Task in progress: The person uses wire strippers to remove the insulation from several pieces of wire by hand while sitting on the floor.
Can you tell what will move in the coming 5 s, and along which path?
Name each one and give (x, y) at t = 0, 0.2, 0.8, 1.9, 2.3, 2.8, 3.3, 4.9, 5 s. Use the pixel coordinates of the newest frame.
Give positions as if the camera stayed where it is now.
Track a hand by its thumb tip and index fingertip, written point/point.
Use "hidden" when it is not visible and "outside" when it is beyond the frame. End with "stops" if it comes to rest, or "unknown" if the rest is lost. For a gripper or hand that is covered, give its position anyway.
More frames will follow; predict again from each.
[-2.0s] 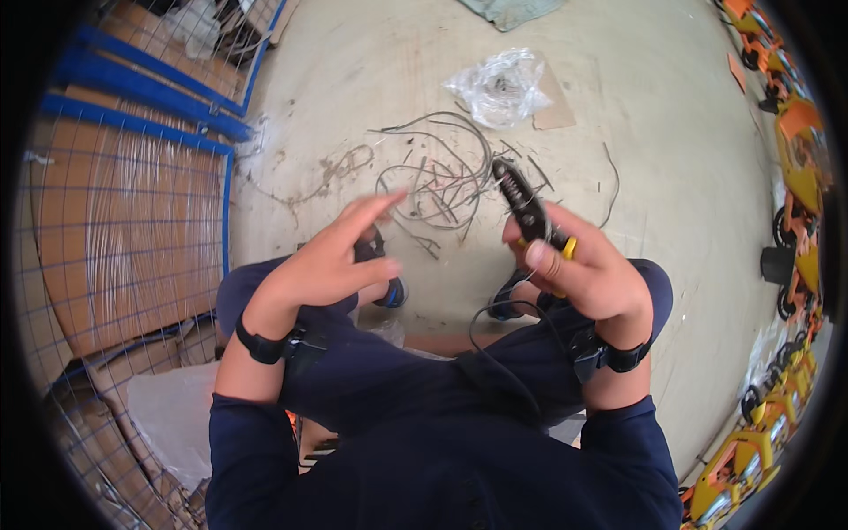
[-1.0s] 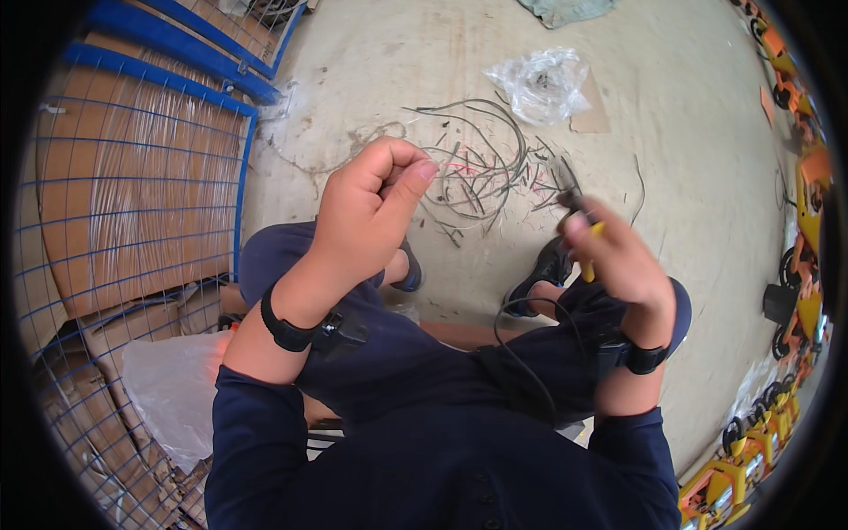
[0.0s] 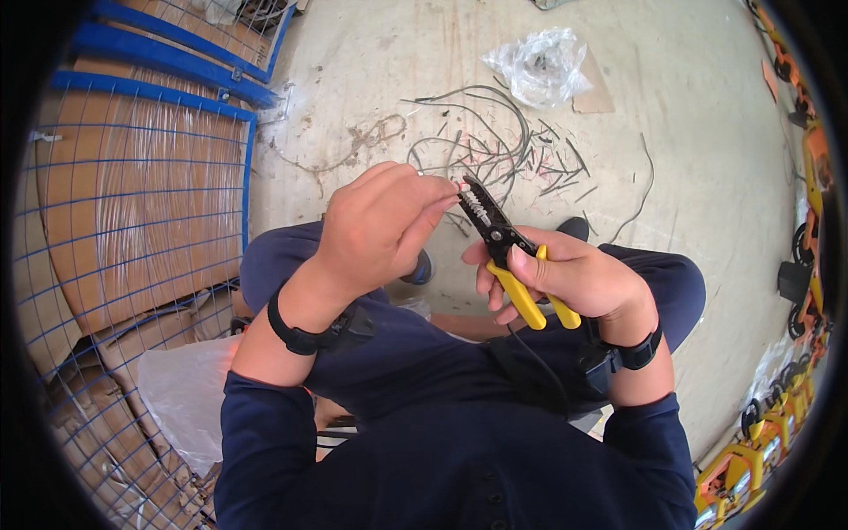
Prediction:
yellow-handled wire stripper: (500, 236) (497, 233) (496, 234) (497, 228) (507, 235) (494, 229) (491, 223) (624, 153) (618, 156)
thin red insulated wire: (458, 191) (460, 191) (463, 199) (449, 191) (448, 198) (445, 200) (445, 203) (432, 200) (432, 197)
left hand: (441, 200)/(448, 187) (442, 202)/(451, 190) (445, 210)/(452, 195) (437, 193)/(443, 208) (431, 200)/(437, 217) (432, 202)/(439, 212) (434, 210)/(438, 216) (418, 209)/(426, 223) (421, 206)/(429, 219)
right hand: (505, 251)/(472, 261) (499, 251)/(471, 259) (494, 257)/(478, 258) (481, 246)/(492, 228) (494, 254)/(509, 228) (491, 249)/(475, 243) (488, 238)/(464, 243) (606, 155)/(596, 165) (601, 159)/(588, 165)

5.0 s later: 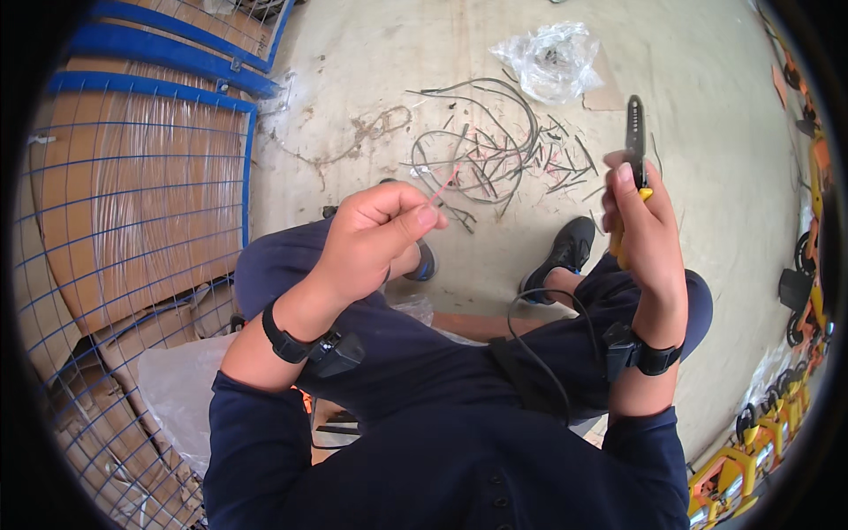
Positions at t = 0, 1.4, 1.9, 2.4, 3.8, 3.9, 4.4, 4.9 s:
yellow-handled wire stripper: (635, 164) (495, 252) (499, 240) (499, 252) (508, 241) (506, 248) (494, 245) (499, 236)
thin red insulated wire: (439, 203) (463, 219) (462, 218) (455, 214) (428, 201) (428, 202) (450, 210) (450, 207)
left hand: (427, 213)/(435, 225) (454, 228)/(442, 243) (449, 225)/(447, 233) (445, 232)/(446, 242) (415, 206)/(424, 216) (417, 206)/(426, 216) (437, 230)/(439, 238) (440, 227)/(442, 238)
right hand: (617, 167)/(602, 171) (486, 276)/(486, 261) (489, 265)/(502, 232) (491, 280)/(473, 284) (520, 256)/(477, 255) (522, 264)/(472, 257) (497, 264)/(472, 258) (494, 257)/(482, 259)

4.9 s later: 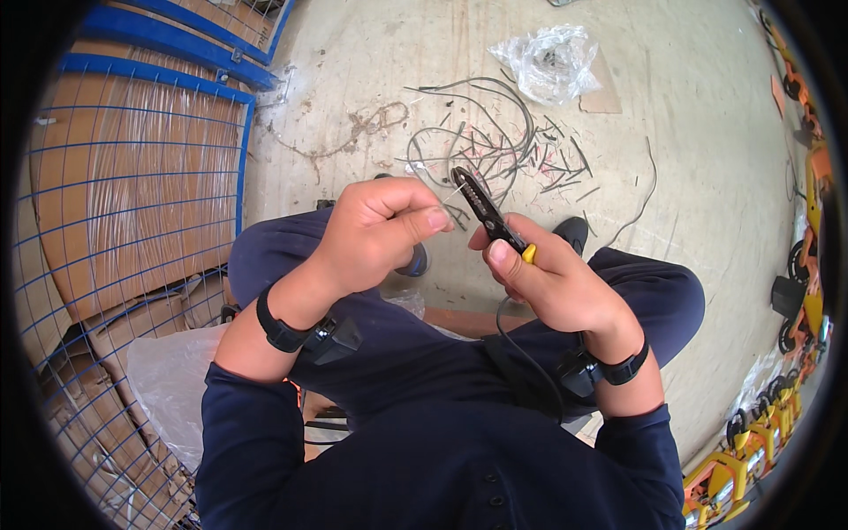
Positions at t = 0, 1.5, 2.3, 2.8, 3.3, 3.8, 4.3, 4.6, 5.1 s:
yellow-handled wire stripper: (496, 228) (437, 248) (404, 350) (423, 353) (661, 199) (724, 172) (673, 156) (504, 223) (486, 225)
thin red insulated wire: (448, 197) (342, 89) (262, 9) outside (377, 47) (492, 181) (414, 133) (448, 163) (455, 183)
left hand: (438, 216)/(439, 228) (326, 76)/(361, 68) outside outside (447, 236)/(499, 196) (490, 203)/(498, 215) (405, 146)/(432, 147) (436, 161)/(456, 135) (458, 194)/(468, 147)
right hand: (490, 247)/(477, 251) (428, 274)/(421, 261) (411, 365)/(398, 351) (431, 370)/(413, 353) (647, 233)/(622, 222) (721, 158)/(708, 142) (675, 158)/(640, 142) (501, 240)/(492, 231) (479, 246)/(472, 241)

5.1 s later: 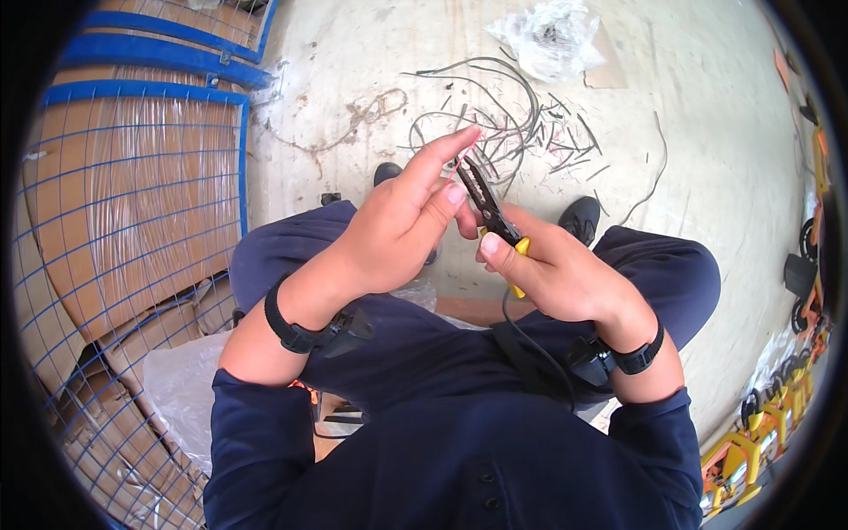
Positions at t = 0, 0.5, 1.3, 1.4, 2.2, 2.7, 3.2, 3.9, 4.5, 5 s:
yellow-handled wire stripper: (493, 217) (489, 221) (489, 230) (489, 230) (492, 227) (500, 209) (496, 235) (573, 150) (575, 156) (505, 203)
thin red insulated wire: (457, 175) (454, 176) (454, 192) (454, 192) (454, 189) (462, 175) (447, 203) (412, 172) (408, 200) (468, 179)
left hand: (461, 188)/(469, 135) (453, 193)/(453, 123) (455, 202)/(458, 129) (455, 202)/(458, 129) (454, 198)/(452, 130) (455, 195)/(460, 200) (441, 212)/(455, 224) (401, 183)/(410, 207) (393, 209)/(401, 216) (466, 208)/(460, 181)
right hand: (486, 241)/(480, 233) (480, 247)/(485, 232) (479, 253)/(486, 238) (478, 252)/(486, 239) (481, 249)/(489, 234) (497, 234)/(510, 197) (488, 266)/(479, 258) (558, 164)/(556, 168) (558, 175)/(562, 158) (505, 229)/(521, 190)

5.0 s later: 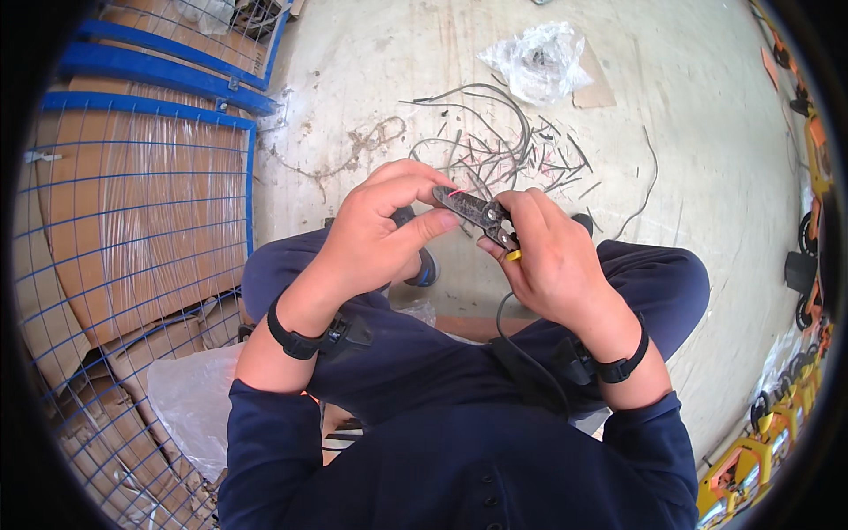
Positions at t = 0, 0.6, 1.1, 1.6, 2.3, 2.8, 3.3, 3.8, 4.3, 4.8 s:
yellow-handled wire stripper: (489, 217) (491, 217) (485, 235) (484, 234) (503, 218) (482, 235) (479, 235) (479, 233) (487, 221) (493, 216)
thin red insulated wire: (454, 196) (454, 195) (449, 200) (450, 201) (443, 195) (448, 198) (446, 200) (445, 200) (438, 196) (434, 203)
left hand: (453, 222)/(447, 198) (449, 210)/(448, 205) (443, 207)/(448, 216) (442, 211)/(445, 219) (429, 203)/(439, 219) (437, 206)/(441, 213) (439, 207)/(441, 214) (438, 207)/(441, 215) (425, 206)/(435, 222) (421, 208)/(430, 224)
right hand: (491, 241)/(503, 205) (487, 244)/(500, 208) (474, 257)/(473, 247) (475, 254)/(468, 257) (486, 235)/(502, 214) (477, 254)/(463, 252) (474, 254)/(464, 254) (470, 254)/(463, 260) (476, 240)/(471, 243) (478, 232)/(488, 220)

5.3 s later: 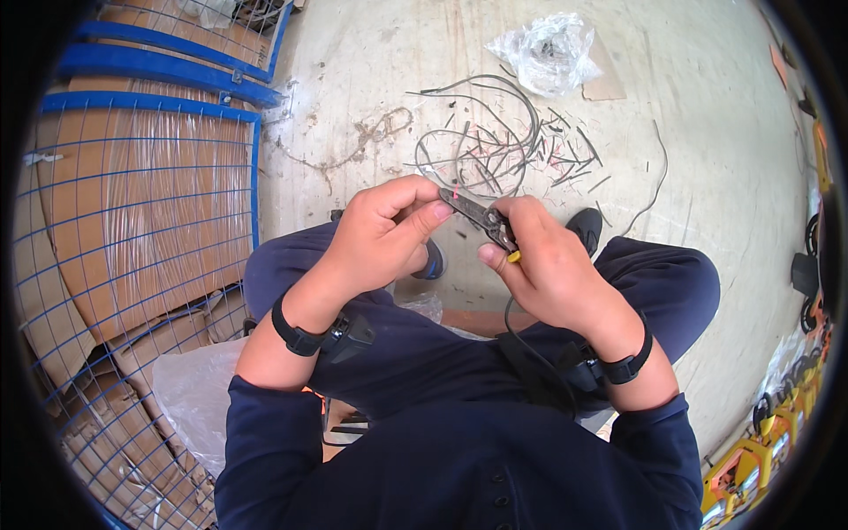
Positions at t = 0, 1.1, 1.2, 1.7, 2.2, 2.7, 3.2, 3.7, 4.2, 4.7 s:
yellow-handled wire stripper: (492, 221) (493, 248) (493, 249) (491, 241) (492, 222) (501, 232) (491, 235) (492, 235) (503, 215) (540, 186)
left hand: (445, 209)/(444, 214) (441, 220)/(439, 219) (440, 220)/(439, 220) (439, 215)/(431, 220) (436, 198)/(441, 208) (441, 207)/(440, 217) (438, 205)/(435, 215) (440, 205)/(438, 217) (434, 200)/(439, 214) (425, 202)/(431, 211)
right hand: (486, 251)/(500, 213) (487, 273)/(478, 268) (487, 274)/(478, 267) (481, 264)/(486, 251) (480, 243)/(500, 216) (496, 255)/(480, 244) (490, 255)/(474, 252) (486, 257)/(482, 254) (489, 236)/(502, 215) (524, 207)/(536, 196)

